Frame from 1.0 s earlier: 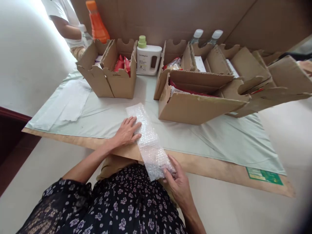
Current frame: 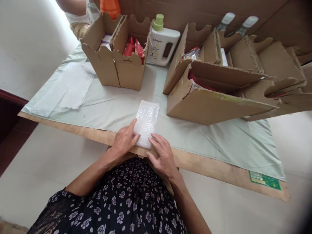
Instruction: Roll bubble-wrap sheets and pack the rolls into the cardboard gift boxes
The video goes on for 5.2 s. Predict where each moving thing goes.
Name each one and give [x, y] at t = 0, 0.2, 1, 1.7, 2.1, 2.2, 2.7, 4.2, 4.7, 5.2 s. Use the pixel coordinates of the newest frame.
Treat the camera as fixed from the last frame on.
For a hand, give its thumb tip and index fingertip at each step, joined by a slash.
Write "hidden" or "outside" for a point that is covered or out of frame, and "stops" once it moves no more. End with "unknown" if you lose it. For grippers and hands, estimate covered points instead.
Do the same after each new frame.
bubble-wrap sheet: [146, 125] [145, 123] [146, 126] [146, 124] [154, 137] [159, 138] [262, 71] [212, 87] [278, 52] [223, 67]
cardboard box with red-and-white packets: [214, 98] [214, 98] [214, 98] [214, 98] [214, 98] [214, 98] [213, 102] [209, 103] [289, 79] [248, 85]
left hand: [137, 134]/[136, 119] [139, 138]/[138, 123] [137, 132]/[140, 128] [140, 131]/[139, 124] [157, 139]/[156, 134] [162, 141]/[161, 137] [200, 106]/[218, 88] unknown
right hand: [150, 149]/[150, 135] [149, 144]/[143, 141] [152, 136]/[149, 130] [151, 128]/[148, 125] [159, 145]/[159, 133] [164, 145]/[161, 140] [276, 81]/[267, 81] [236, 116]/[233, 112] outside [290, 125]/[282, 106]

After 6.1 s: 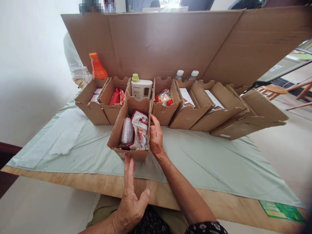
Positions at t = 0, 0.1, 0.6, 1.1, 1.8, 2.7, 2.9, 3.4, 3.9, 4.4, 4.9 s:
bubble-wrap sheet: [127, 131] [128, 129] [136, 99] [135, 96] stops
cardboard box with red-and-white packets: [132, 130] [133, 128] [141, 103] [139, 100] stops
cardboard box with red snack bags: [114, 99] [114, 99] [114, 99] [114, 99] [125, 145] [174, 129] [177, 126] [172, 127] stops
bubble-wrap sheet: [67, 133] [67, 133] [67, 133] [67, 133] [67, 133] [67, 133] [67, 133] [64, 134] [92, 150] [129, 163] [134, 167]
left hand: [145, 187]/[131, 160] [146, 185]/[134, 159] [156, 133]/[144, 115] [135, 169]/[140, 160] [109, 169]/[96, 153] [144, 142]/[143, 131] [142, 161]/[143, 146] [68, 152]/[69, 147] [112, 155]/[115, 156] [136, 170]/[140, 166] [126, 172]/[134, 167]
right hand: [152, 126]/[149, 115] [153, 128]/[149, 119] [159, 127]/[153, 125] [137, 127]/[134, 123] [157, 156]/[150, 155] [185, 148]/[186, 141] [181, 155]/[183, 147] [181, 155]/[183, 148] [187, 158]/[189, 150] [155, 163]/[159, 153] [154, 179]/[150, 167]

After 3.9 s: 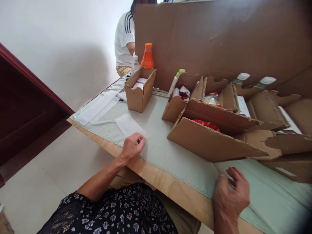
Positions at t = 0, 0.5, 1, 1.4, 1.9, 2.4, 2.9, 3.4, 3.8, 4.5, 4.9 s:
bubble-wrap sheet: [130, 127] [156, 151] [159, 156] [155, 156] [154, 146] [153, 147] [154, 146] [154, 147] [153, 152] [161, 158] [186, 176]
left hand: [142, 139]/[144, 141] [161, 160]/[165, 158] [148, 158]/[156, 157] [143, 162]/[153, 162] [144, 157]/[147, 150] [144, 163]/[148, 159] [146, 157]/[149, 151] [146, 152]/[149, 147] [147, 149]/[149, 145] [161, 163]/[160, 162] [176, 176]/[177, 173]
right hand: [221, 174]/[225, 167] [179, 163]/[185, 155] [174, 176]/[172, 165] [157, 181]/[151, 174] [164, 169]/[165, 157] [155, 164]/[149, 160] [155, 161]/[152, 157] [156, 158]/[153, 154] [157, 160]/[155, 153] [167, 166]/[165, 160] [190, 178]/[189, 178]

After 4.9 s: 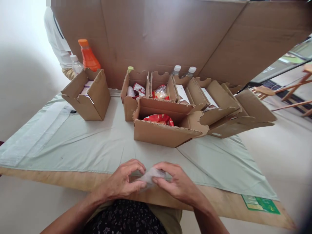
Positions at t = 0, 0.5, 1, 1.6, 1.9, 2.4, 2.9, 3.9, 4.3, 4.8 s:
cardboard box with red snack bags: [167, 125] [168, 124] [165, 124] [165, 126] [147, 132] [145, 135] [149, 135] [104, 133] [97, 127] [97, 124]
bubble-wrap sheet: [151, 176] [187, 112] [182, 118] [177, 125] [166, 130] [162, 134] [162, 136] [115, 117] [101, 110] [101, 109]
left hand: [143, 179]/[144, 175] [138, 129]/[144, 127] [135, 133]/[143, 130] [146, 140]/[141, 125] [124, 151]/[119, 137] [124, 154]/[119, 138] [124, 155]/[117, 138] [103, 178]/[90, 162] [111, 179]/[97, 159] [110, 176]/[101, 156]
right hand: [155, 176]/[154, 176] [192, 114]/[193, 112] [172, 120]/[175, 124] [176, 142]/[181, 141] [166, 151]/[169, 145] [164, 157]/[169, 154] [165, 162]/[170, 157] [128, 130]/[131, 114] [122, 124]/[118, 110] [122, 133]/[118, 118]

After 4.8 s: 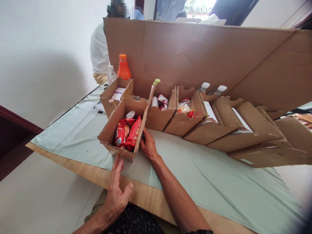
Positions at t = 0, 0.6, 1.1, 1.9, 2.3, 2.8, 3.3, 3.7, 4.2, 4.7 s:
cardboard box with red snack bags: [126, 129] [124, 129] [119, 130] [132, 117] [138, 104] stops
bubble-wrap sheet: [130, 115] [130, 114] [129, 115] [134, 105] [140, 94] stops
cardboard box with white-and-purple packs: [117, 95] [117, 95] [117, 95] [117, 95] [117, 95] [117, 95] [117, 95] [115, 98] [116, 126] [173, 155]
left hand: [129, 180]/[123, 159] [123, 173]/[117, 155] [119, 175]/[112, 157] [135, 157]/[131, 138] [138, 135]/[136, 121] [142, 137]/[141, 124] [122, 137]/[121, 131] [116, 134]/[115, 129] [88, 138]/[89, 134] [122, 159]/[125, 147]
right hand: [141, 140]/[140, 125] [145, 132]/[146, 117] [140, 126]/[135, 122] [147, 141]/[144, 133] [148, 141]/[144, 134] [148, 141]/[144, 135] [130, 120]/[126, 109] [117, 105]/[116, 105] [139, 137]/[137, 140] [214, 169]/[215, 163]

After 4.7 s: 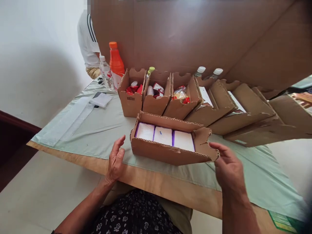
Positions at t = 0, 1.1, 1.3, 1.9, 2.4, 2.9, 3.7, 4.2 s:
cardboard box with white-and-purple packs: [171, 141] [174, 136] [175, 137] [175, 136] [178, 139] [178, 128] [187, 122] [187, 122]
bubble-wrap sheet: [63, 124] [63, 124] [63, 124] [63, 124] [63, 124] [63, 124] [63, 124] [70, 118]
right hand: [210, 150]/[211, 145] [180, 159]/[184, 154] [180, 159]/[184, 153] [182, 159]/[189, 151] [185, 160]/[190, 153] [185, 148]/[190, 141] [188, 144]/[190, 144] [187, 144]/[190, 145]

